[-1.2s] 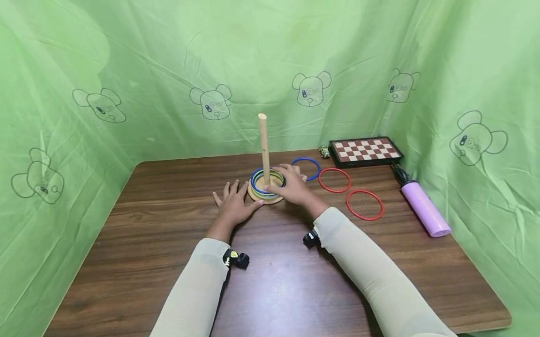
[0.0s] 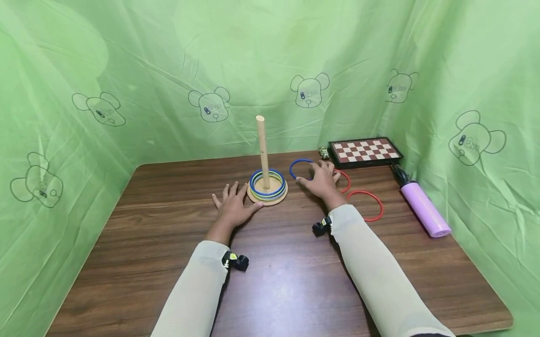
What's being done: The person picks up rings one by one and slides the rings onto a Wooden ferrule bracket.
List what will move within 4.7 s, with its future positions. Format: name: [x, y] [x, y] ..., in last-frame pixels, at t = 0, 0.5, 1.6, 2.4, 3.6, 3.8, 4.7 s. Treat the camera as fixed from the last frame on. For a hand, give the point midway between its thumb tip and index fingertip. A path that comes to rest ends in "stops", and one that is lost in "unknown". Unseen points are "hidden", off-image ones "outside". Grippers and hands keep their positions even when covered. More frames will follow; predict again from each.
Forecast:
blue plastic ring: [304, 169] [305, 170] [302, 171] [299, 166] [294, 133] [290, 125] [267, 149]
right hand: [303, 171] [303, 175] [302, 179] [298, 168] [293, 137] [289, 130] [269, 150]

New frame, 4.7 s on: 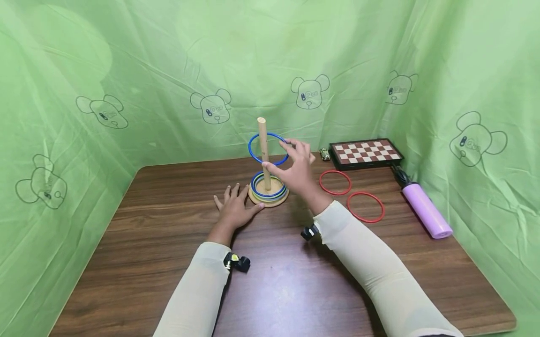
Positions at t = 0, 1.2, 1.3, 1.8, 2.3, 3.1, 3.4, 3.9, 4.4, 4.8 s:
blue plastic ring: [268, 150] [269, 175] [268, 177] [268, 182] stops
right hand: [270, 152] [270, 180] [270, 181] [269, 187] [269, 188] [269, 187] [274, 185] [293, 181] [312, 181] [325, 180]

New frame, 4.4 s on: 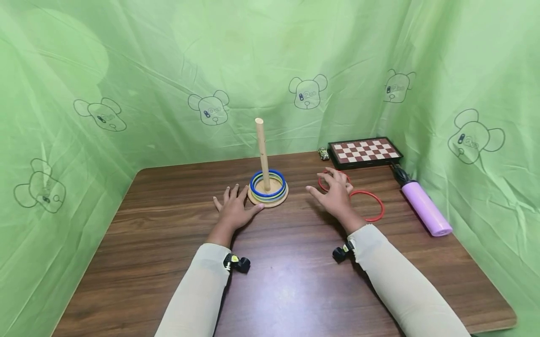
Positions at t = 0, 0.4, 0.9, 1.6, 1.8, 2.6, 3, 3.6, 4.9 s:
red plastic ring: [334, 183] [334, 183] [334, 182] [333, 182] [332, 183] [320, 179] [316, 177] [307, 157] [271, 132]
right hand: [311, 181] [324, 179] [328, 183] [330, 185] [329, 185] [316, 182] [311, 177] [301, 158] [265, 131]

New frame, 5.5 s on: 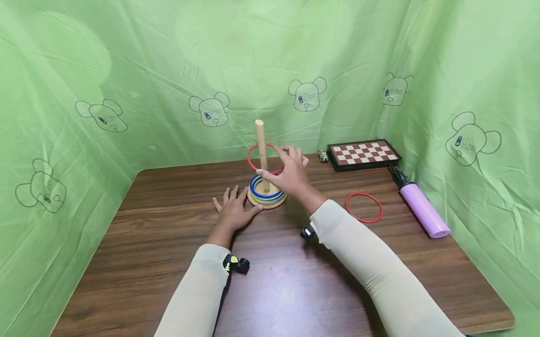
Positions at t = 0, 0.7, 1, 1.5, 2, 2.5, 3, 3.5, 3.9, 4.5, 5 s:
red plastic ring: [267, 158] [266, 175] [266, 178] stops
right hand: [264, 157] [265, 175] [263, 179] [263, 182] [264, 183] [265, 183] [283, 183] [304, 183] [321, 185] [348, 193] [357, 204]

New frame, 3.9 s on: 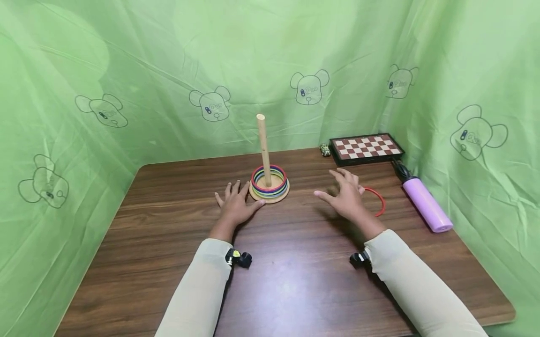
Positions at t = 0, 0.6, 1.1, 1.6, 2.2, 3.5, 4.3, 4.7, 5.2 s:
red plastic ring: [366, 202] [366, 202] [366, 202] [366, 201] [364, 202] [334, 170] [297, 132] [278, 122] [270, 130]
right hand: [323, 181] [350, 188] [359, 199] [362, 203] [361, 205] [330, 172] [289, 134] [271, 123] [263, 129]

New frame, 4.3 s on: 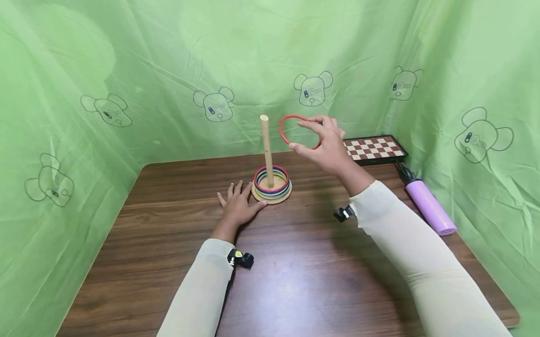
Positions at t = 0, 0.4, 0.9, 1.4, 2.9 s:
red plastic ring: [300, 133] [282, 123] [273, 131] [274, 154] [270, 176]
right hand: [292, 135] [274, 123] [267, 130] [268, 151] [266, 177]

